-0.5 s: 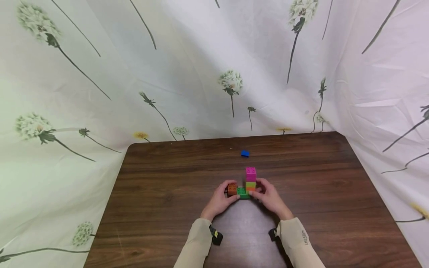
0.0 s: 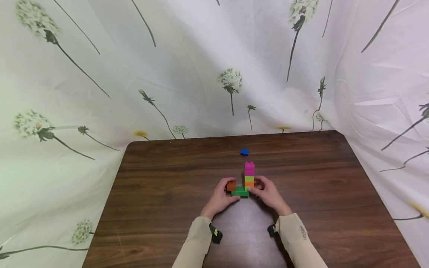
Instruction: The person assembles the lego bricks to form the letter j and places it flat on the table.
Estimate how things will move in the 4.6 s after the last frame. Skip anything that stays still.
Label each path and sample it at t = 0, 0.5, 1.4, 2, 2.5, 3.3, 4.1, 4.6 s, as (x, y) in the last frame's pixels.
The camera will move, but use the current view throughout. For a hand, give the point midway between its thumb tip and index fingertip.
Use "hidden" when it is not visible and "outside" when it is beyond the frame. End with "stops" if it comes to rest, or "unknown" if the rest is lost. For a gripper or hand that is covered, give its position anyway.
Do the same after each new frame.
right hand: (241, 183) (243, 185) (242, 187) (243, 186) (244, 175) (241, 153) stops

